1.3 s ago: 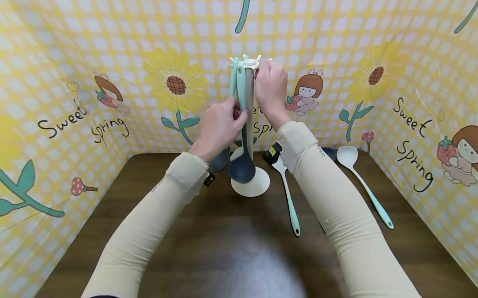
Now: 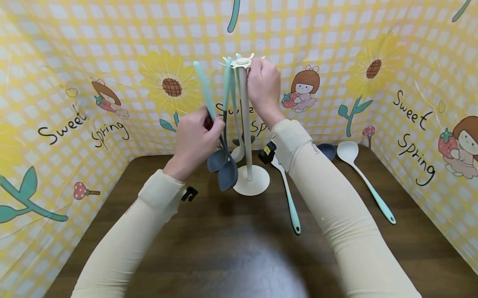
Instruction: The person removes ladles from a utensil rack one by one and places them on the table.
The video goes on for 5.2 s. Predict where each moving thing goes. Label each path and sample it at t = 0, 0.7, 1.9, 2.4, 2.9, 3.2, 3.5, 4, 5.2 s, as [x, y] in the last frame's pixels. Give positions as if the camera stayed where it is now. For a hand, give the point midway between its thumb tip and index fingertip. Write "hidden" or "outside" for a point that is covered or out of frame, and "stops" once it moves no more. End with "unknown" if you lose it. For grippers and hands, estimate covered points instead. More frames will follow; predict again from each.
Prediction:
dark ladle with mint handle: [217, 131] [173, 147] [161, 164] [168, 174] [172, 186] [173, 190] [167, 189] [155, 189] [143, 191]
left hand: [208, 124] [166, 144] [159, 162] [171, 178] [171, 195] [170, 198] [166, 197] [152, 198] [140, 198]

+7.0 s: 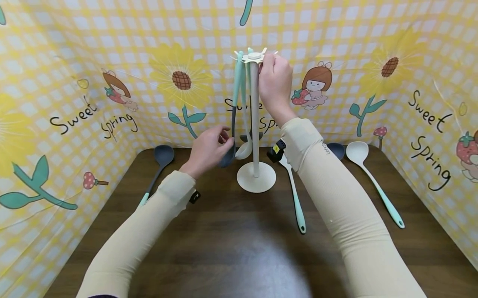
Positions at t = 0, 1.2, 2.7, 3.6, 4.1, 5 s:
dark ladle with mint handle: [234, 114] [229, 115] [186, 161] [196, 189] [196, 189] [186, 185]
left hand: [224, 135] [221, 135] [184, 165] [185, 181] [191, 186] [183, 189]

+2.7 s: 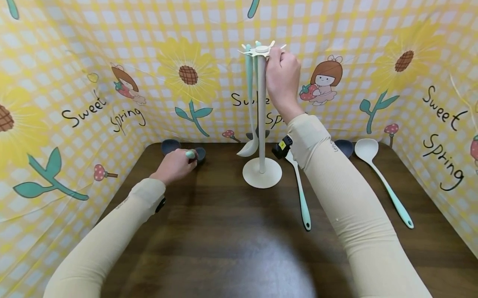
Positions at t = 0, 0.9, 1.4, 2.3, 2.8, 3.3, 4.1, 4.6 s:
dark ladle with mint handle: [193, 156] [202, 184] [202, 184] [192, 180] [185, 178] [182, 178] [179, 184] [179, 184]
left hand: [190, 160] [191, 175] [197, 181] [189, 183] [183, 182] [179, 182] [190, 165] [234, 132]

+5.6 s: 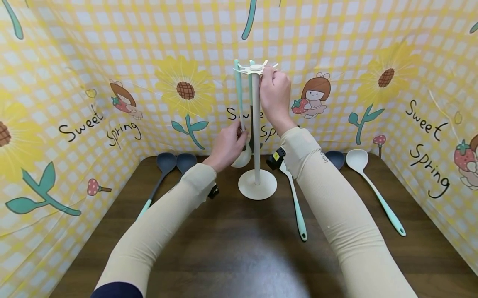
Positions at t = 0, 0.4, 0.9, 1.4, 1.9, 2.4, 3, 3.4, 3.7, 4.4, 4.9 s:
white ladle with mint handle: [241, 118] [226, 121] [211, 134] [205, 148] [209, 160] [214, 174] [215, 195] [214, 195] [214, 195] [207, 193] [200, 191]
left hand: [238, 132] [225, 135] [209, 145] [202, 156] [204, 164] [208, 179] [206, 193] [205, 192] [207, 193] [202, 193] [197, 191]

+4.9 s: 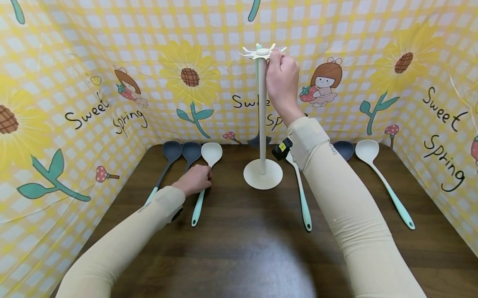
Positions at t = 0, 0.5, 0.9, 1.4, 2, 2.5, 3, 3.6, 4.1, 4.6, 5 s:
dark ladle with mint handle: [258, 102] [258, 102] [258, 102] [258, 102] [258, 102] [253, 100] [243, 103] [233, 132] [237, 149] [232, 173] [229, 182]
left hand: [202, 181] [201, 179] [207, 169] [236, 135] [253, 117] [248, 115] [240, 117] [230, 140] [231, 155] [227, 172] [224, 175]

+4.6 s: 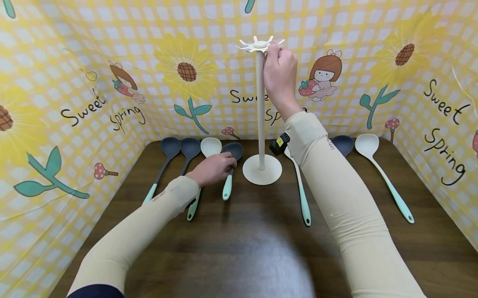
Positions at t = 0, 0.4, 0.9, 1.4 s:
dark ladle with mint handle: [231, 169] [228, 178] stops

